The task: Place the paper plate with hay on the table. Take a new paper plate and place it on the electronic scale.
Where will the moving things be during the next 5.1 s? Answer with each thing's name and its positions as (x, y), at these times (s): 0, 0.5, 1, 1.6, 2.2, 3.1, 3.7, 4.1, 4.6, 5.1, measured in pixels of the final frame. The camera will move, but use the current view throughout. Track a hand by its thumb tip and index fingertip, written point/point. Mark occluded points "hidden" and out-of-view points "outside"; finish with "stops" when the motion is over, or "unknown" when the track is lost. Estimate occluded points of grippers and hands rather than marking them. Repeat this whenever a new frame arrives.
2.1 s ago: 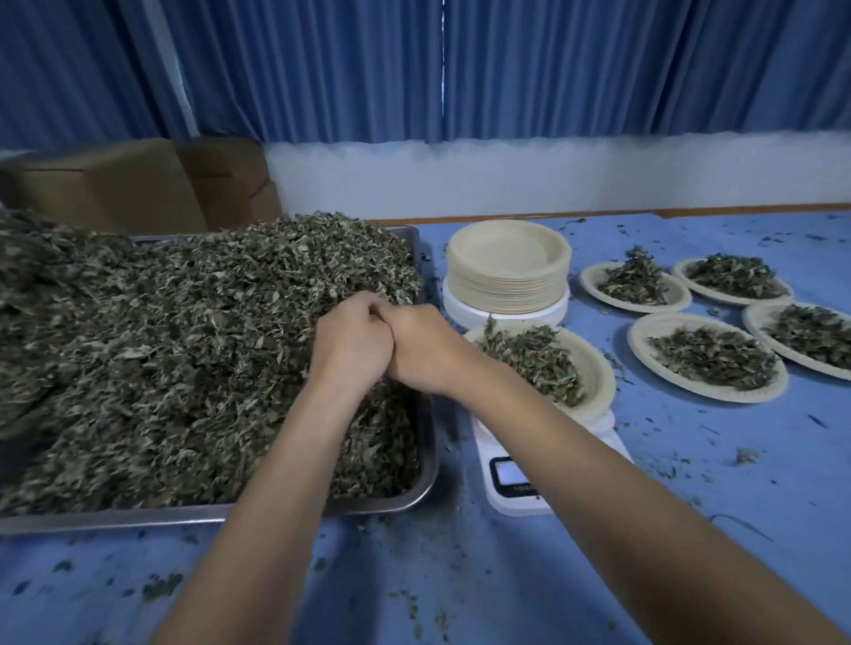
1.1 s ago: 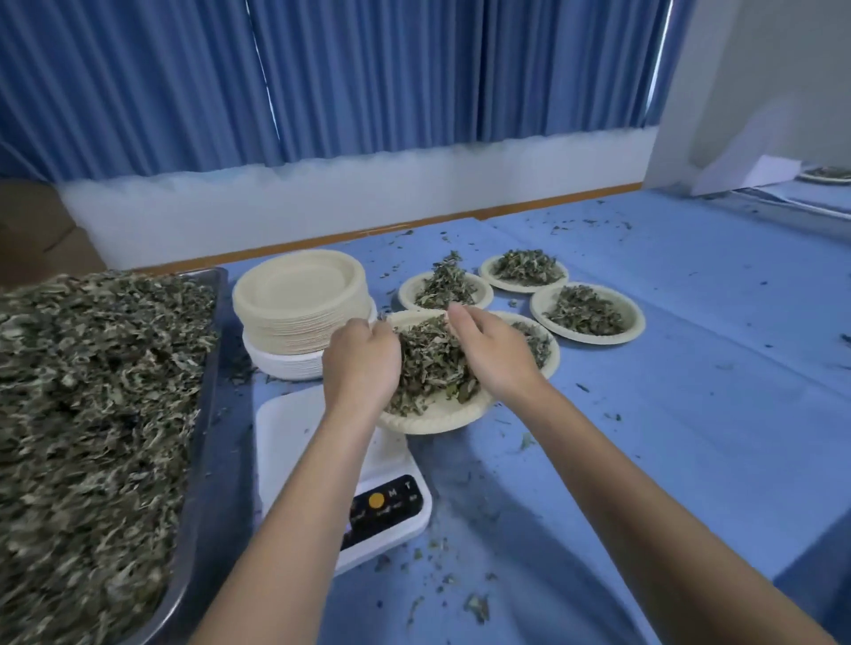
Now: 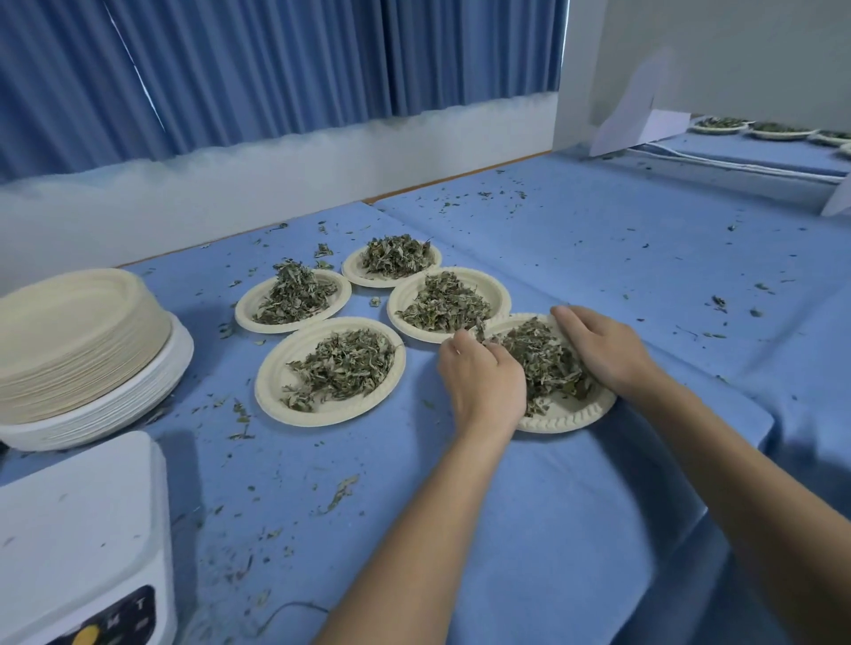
paper plate with hay: (545, 374) (213, 570) stops
beige paper plate: (56, 323) (56, 323) (56, 323) (22, 322) (65, 307) (38, 513) (7, 532) stops
left hand: (486, 342)/(467, 335) (433, 331)/(412, 310) outside outside outside outside outside outside outside outside
right hand: (559, 308)/(549, 310) (437, 290)/(431, 290) outside outside (133, 278)/(137, 281) (132, 452)/(139, 420) (90, 418)/(146, 370) (89, 428)/(136, 380) (138, 578)/(183, 431) (111, 576)/(193, 412)

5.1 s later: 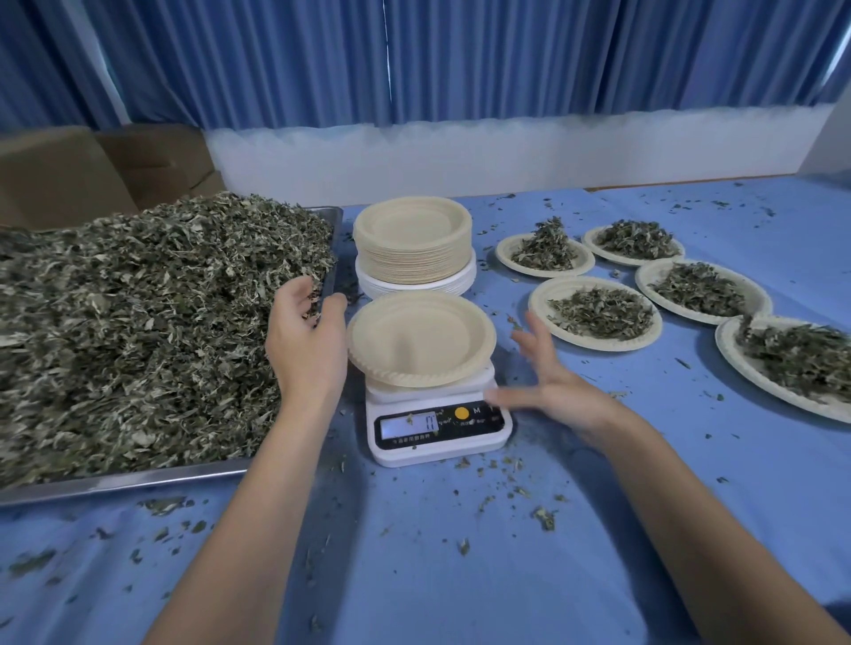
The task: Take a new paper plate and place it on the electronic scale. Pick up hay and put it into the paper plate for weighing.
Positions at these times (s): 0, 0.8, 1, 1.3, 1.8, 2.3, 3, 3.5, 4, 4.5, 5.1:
handful of hay: hidden hidden (185, 371) (165, 333) (149, 323) (176, 310) (422, 331) stops
left hand: (332, 292)/(311, 274) (136, 324)/(152, 335) (158, 321)/(187, 333) (130, 299)/(175, 302) (136, 273)/(135, 277) (156, 276)/(175, 255) (368, 256)/(386, 246) (362, 258)/(378, 249) (355, 257)/(373, 248) (343, 255)/(362, 243) (362, 237)/(376, 235)
right hand: (480, 385)/(521, 306) (186, 418)/(210, 332) (168, 414)/(175, 340) (165, 326)/(163, 294) (149, 297)/(166, 286) (166, 268)/(182, 267) (402, 251)/(393, 264) (409, 273)/(399, 265) (387, 368)/(379, 322) (389, 243)/(400, 246) (379, 210)/(387, 216)

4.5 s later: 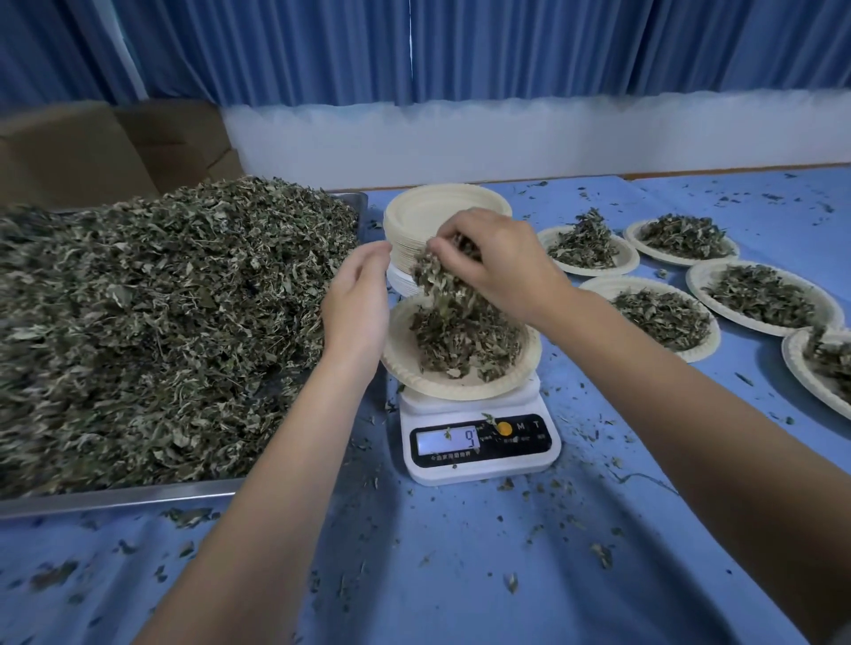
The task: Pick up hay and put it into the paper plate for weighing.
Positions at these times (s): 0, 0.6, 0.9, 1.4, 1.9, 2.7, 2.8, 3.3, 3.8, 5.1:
left hand: (380, 251)/(401, 239) (400, 232)/(414, 228) (371, 235)/(380, 227) (326, 252)/(352, 259) (416, 285)/(431, 253) (461, 267)/(476, 242) (462, 268)/(474, 246) (421, 273)/(448, 246) (185, 293)/(202, 259) (480, 291)/(469, 240)
right hand: (431, 240)/(441, 242) (425, 204)/(431, 209) (387, 215)/(395, 218) (369, 241)/(379, 241) (407, 246)/(439, 252) (435, 203)/(450, 234) (433, 206)/(450, 236) (417, 203)/(442, 246) (211, 301)/(199, 296) (436, 255)/(428, 242)

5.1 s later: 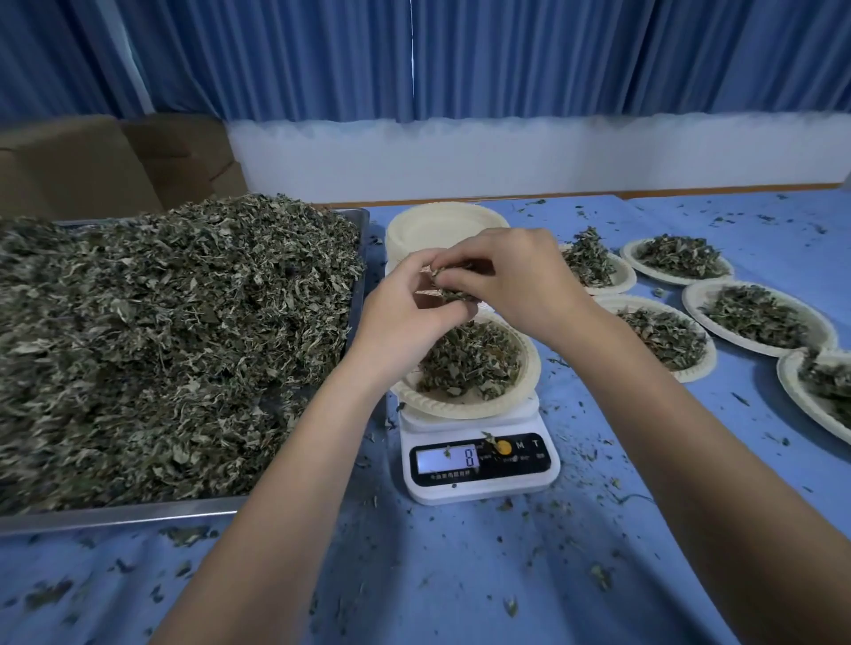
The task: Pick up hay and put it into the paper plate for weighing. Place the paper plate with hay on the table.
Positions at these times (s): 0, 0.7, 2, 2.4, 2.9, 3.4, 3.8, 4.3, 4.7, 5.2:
beige paper plate: (464, 363) (464, 363) (464, 363) (464, 363) (462, 362) (587, 363) (712, 444) (694, 454) (725, 444) (725, 444)
handful of hay: (467, 358) (467, 358) (467, 358) (467, 358) (465, 357) (596, 354) (738, 441) (722, 450) (747, 456) (747, 456)
left hand: (481, 312)/(470, 261) (428, 314)/(412, 270) (439, 322)/(450, 288) (437, 329)/(445, 290) (417, 318)/(401, 306) (547, 325)/(529, 302) (705, 424)/(668, 390) (692, 426)/(630, 389) (586, 333)/(531, 288) (415, 240)/(379, 227)
right hand: (437, 275)/(430, 263) (382, 277)/(374, 261) (461, 346)/(466, 295) (451, 334)/(447, 320) (491, 307)/(503, 299) (660, 301)/(642, 295) (817, 392)/(797, 379) (787, 399)/(778, 379) (598, 318)/(601, 294) (470, 230)/(478, 206)

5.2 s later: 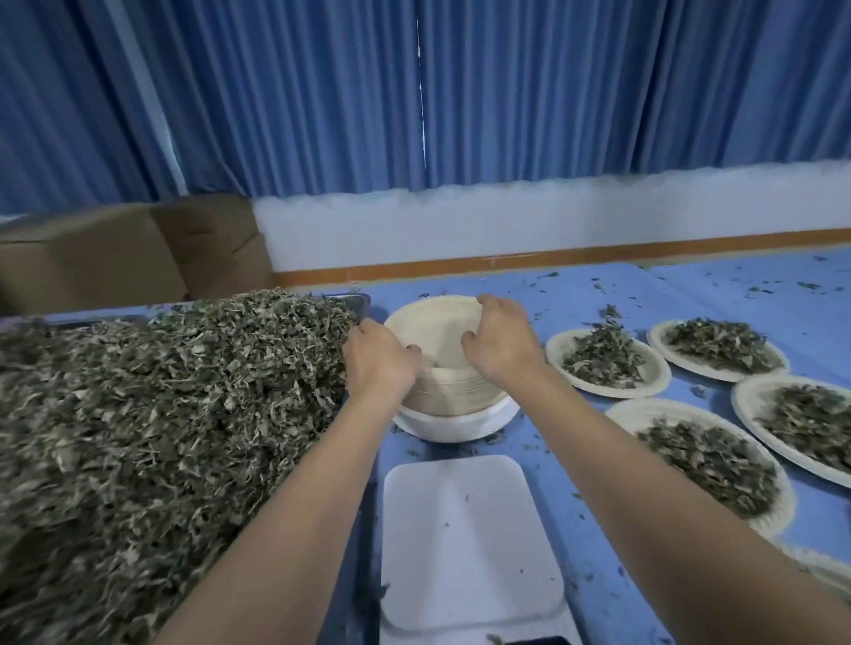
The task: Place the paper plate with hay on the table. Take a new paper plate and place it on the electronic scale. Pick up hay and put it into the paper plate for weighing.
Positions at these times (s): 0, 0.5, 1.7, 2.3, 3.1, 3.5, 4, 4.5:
beige paper plate: (440, 331) (451, 302) (462, 511) stops
handful of hay: hidden hidden hidden hidden hidden (134, 353) (104, 360) (96, 471)
left hand: (409, 346)/(371, 330) (375, 299)/(384, 301) (347, 481)/(312, 441) (370, 488)/(330, 449) (162, 371)/(103, 324) (121, 330)/(140, 332) (111, 310)/(114, 306) (99, 433)/(128, 420)
right hand: (471, 332)/(481, 302) (521, 299)/(508, 296) (540, 474)/(569, 426) (537, 521)/(570, 452) (164, 415)/(212, 318) (127, 378)/(140, 328) (107, 348)/(142, 316) (99, 437)/(115, 454)

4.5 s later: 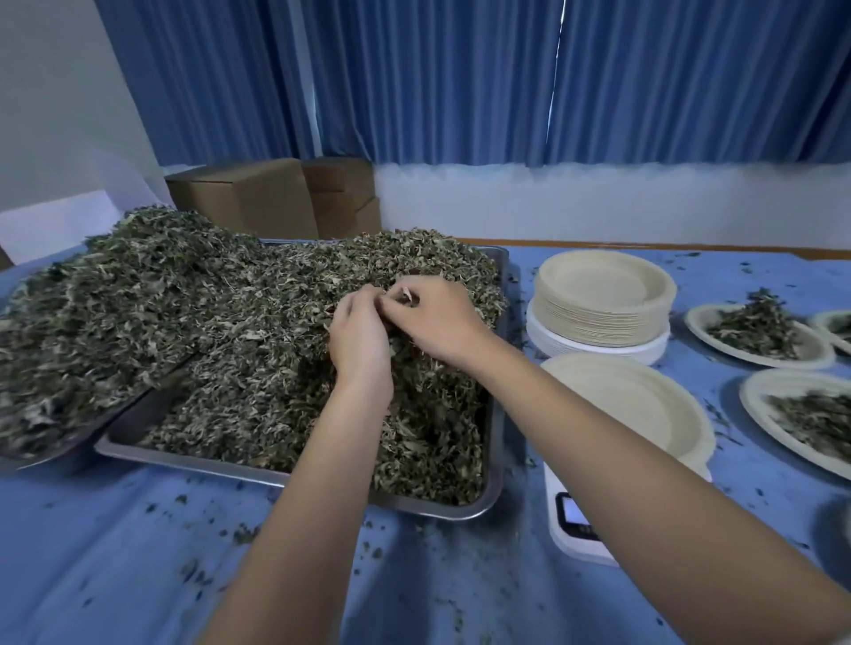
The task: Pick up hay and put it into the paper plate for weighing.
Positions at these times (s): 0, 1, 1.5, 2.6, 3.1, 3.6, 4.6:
handful of hay: (391, 306) (611, 403) stops
left hand: (371, 292)/(387, 288) (578, 301)/(583, 293) (575, 284)/(583, 279) (546, 309)/(551, 294) (612, 331)/(638, 308) (611, 320)/(630, 302) (618, 344)/(614, 323)
right hand: (374, 293)/(377, 309) (646, 302)/(603, 326) (653, 305)/(610, 310) (590, 323)/(581, 308) (648, 316)/(616, 315) (646, 313)/(622, 305) (633, 300)/(628, 290)

